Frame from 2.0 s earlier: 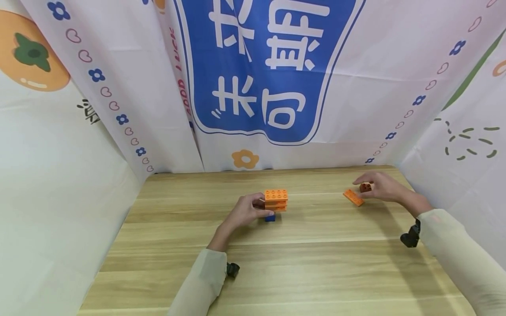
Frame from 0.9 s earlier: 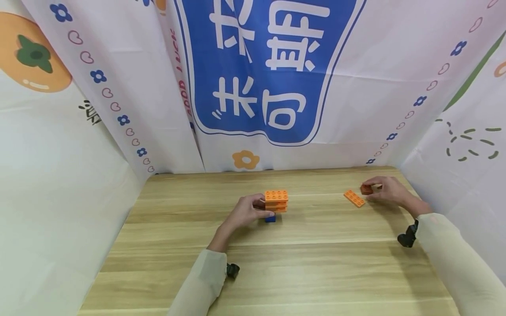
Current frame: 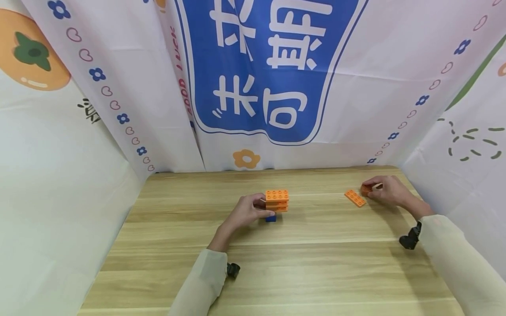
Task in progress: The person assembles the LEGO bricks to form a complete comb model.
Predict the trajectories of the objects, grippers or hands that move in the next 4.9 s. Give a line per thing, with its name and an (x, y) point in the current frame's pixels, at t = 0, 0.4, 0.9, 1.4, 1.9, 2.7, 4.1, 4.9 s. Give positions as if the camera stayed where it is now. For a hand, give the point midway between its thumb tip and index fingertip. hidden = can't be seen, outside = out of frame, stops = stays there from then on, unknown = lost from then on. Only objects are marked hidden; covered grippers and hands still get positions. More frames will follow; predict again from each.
small brown square LEGO brick: (366, 189) (363, 186) (356, 186) (345, 184) (336, 184) (320, 186) (287, 188) (273, 191)
right hand: (357, 189) (355, 186) (348, 186) (338, 185) (328, 185) (313, 188) (278, 191) (265, 194)

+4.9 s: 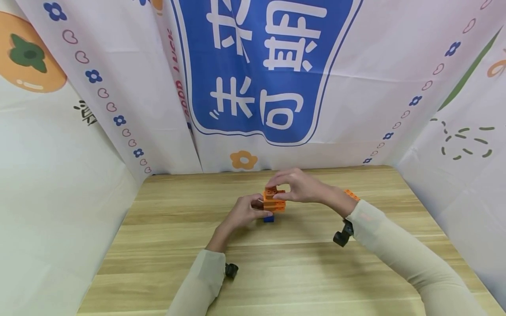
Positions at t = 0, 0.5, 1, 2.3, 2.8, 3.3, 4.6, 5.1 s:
right hand: (263, 194) (261, 193) (261, 193) (260, 193) (270, 188) (286, 185) (327, 191) (338, 193)

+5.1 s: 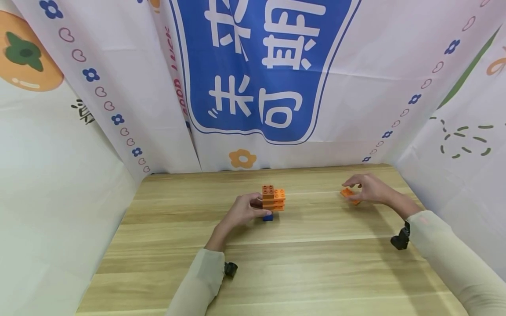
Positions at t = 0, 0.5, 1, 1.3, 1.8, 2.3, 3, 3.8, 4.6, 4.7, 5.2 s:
flat orange LEGO plate: (350, 196) (350, 195) (350, 195) (350, 196) (349, 196) (344, 191) (329, 189) (312, 186) (291, 188) (288, 187) (279, 187)
right hand: (337, 192) (340, 195) (341, 195) (342, 196) (340, 196) (335, 192) (321, 190) (304, 188) (282, 191) (280, 190) (271, 190)

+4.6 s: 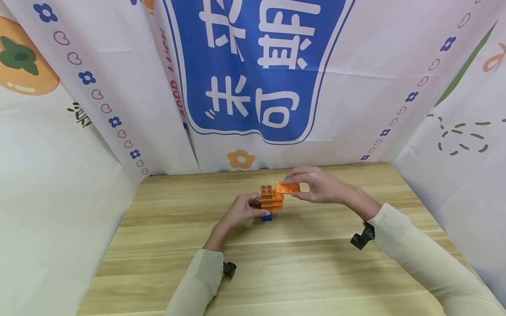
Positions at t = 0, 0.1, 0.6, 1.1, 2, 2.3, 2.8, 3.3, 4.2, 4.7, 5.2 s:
flat orange LEGO plate: (288, 188) (285, 187) (276, 187) (273, 187) stops
right hand: (280, 190) (278, 190) (269, 190) (265, 190) stops

